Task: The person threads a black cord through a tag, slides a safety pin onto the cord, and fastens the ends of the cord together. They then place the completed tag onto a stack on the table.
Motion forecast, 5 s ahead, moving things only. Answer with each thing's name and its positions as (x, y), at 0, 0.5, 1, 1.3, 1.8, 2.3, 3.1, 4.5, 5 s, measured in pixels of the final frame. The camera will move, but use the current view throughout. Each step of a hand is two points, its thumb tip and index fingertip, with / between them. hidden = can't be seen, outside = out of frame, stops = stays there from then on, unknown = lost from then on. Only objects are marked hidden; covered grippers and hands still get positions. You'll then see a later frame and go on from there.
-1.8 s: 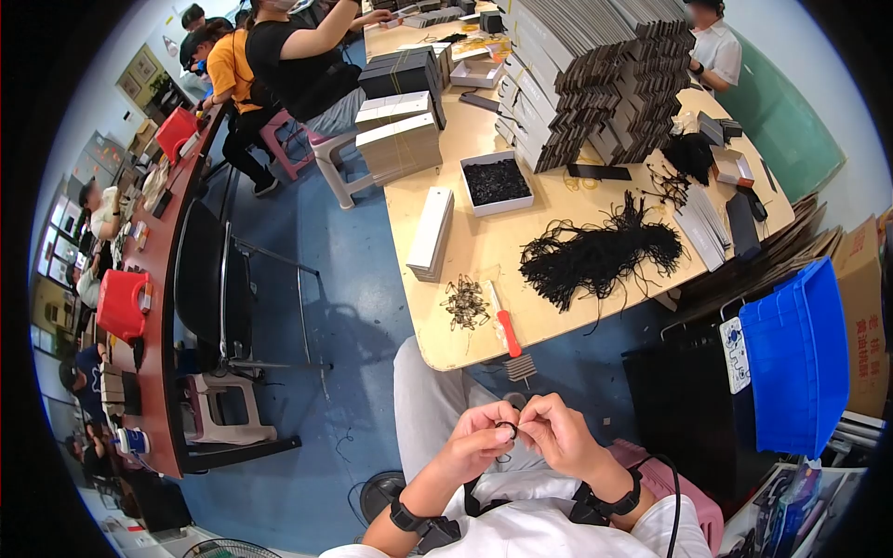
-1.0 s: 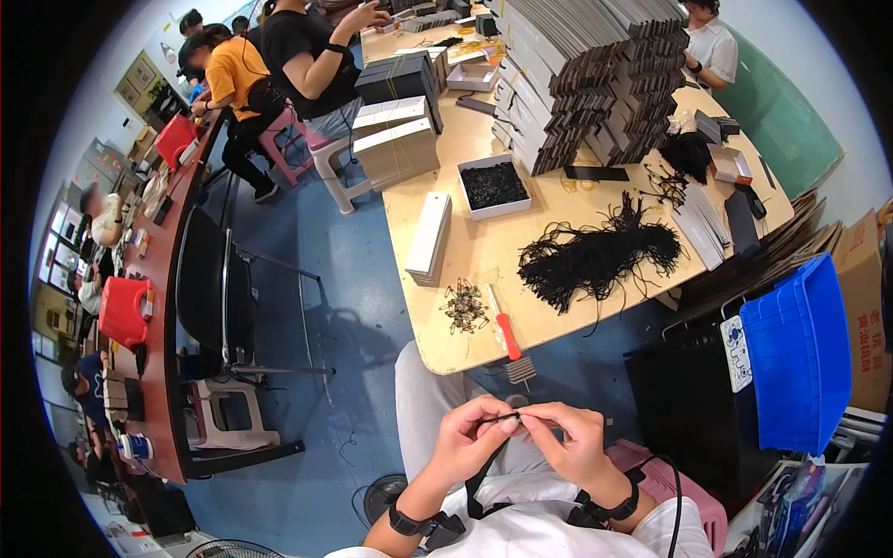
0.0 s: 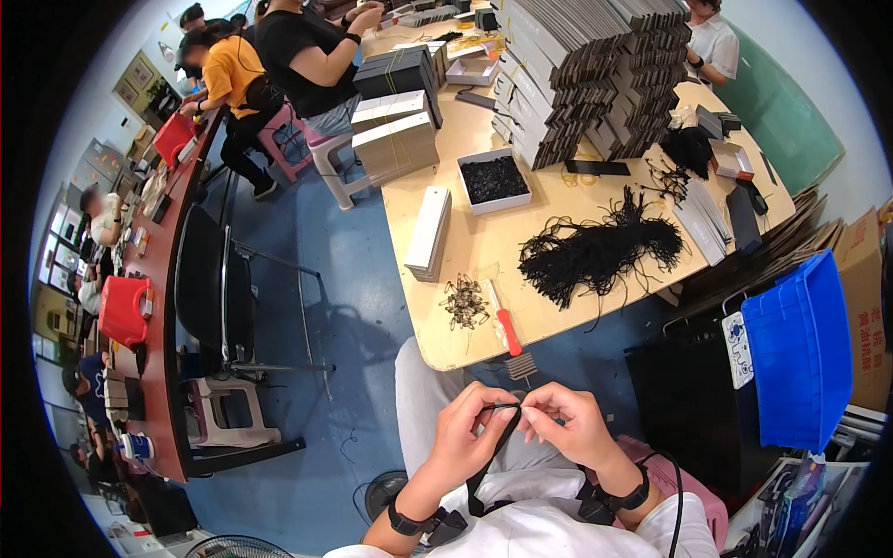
black cord: (511, 406) (510, 400) (512, 403) (513, 398) (515, 399) (518, 402) (523, 405) (532, 428) (533, 429)
left hand: (513, 410)/(508, 404) (507, 402)/(503, 402) (507, 402)/(512, 402) (507, 401)/(510, 405) (510, 400)/(513, 401) (512, 400)/(514, 401) (517, 403)/(519, 403) (517, 423)/(517, 403) (500, 430)/(508, 421)
right hand: (528, 414)/(524, 410) (520, 407)/(523, 401) (522, 408)/(527, 403) (526, 408)/(525, 401) (528, 408)/(524, 397) (528, 407)/(525, 397) (534, 410)/(530, 400) (541, 430)/(545, 422) (550, 439)/(550, 424)

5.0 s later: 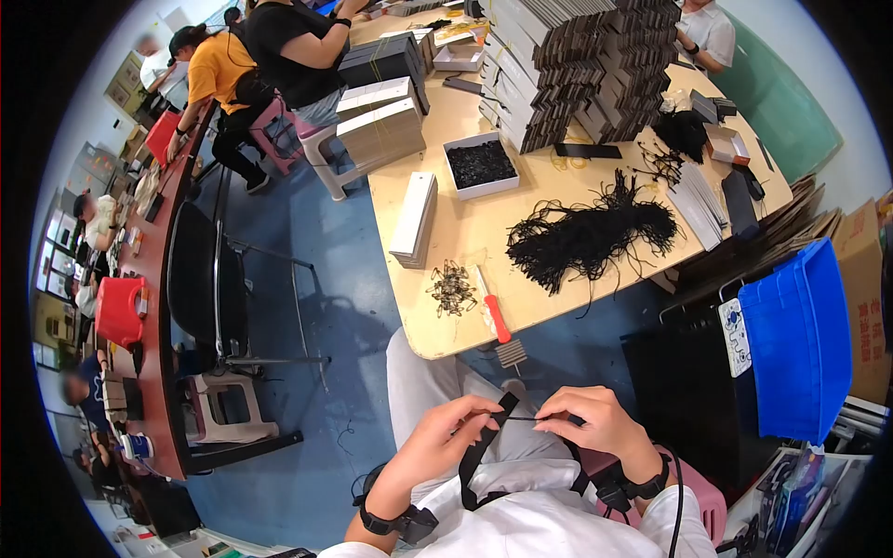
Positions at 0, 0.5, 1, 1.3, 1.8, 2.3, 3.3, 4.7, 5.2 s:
black cord: (522, 418) (506, 417) (515, 431) (503, 417) (499, 423) (498, 417) (535, 359) (539, 389) (541, 393)
left hand: (487, 419)/(497, 410) (459, 412)/(462, 401) (487, 426)/(495, 419) (457, 413)/(467, 414) (445, 420)/(448, 409) (441, 423)/(448, 409) (499, 375)/(501, 369) (512, 383)/(513, 379) (516, 405)/(513, 401)
right hand: (540, 429)/(539, 413) (545, 421)/(550, 400) (541, 424)/(545, 405) (539, 412)/(539, 406) (540, 421)/(543, 416) (544, 409)/(545, 384) (563, 359)/(565, 356) (557, 394)/(554, 390) (566, 403)/(566, 400)

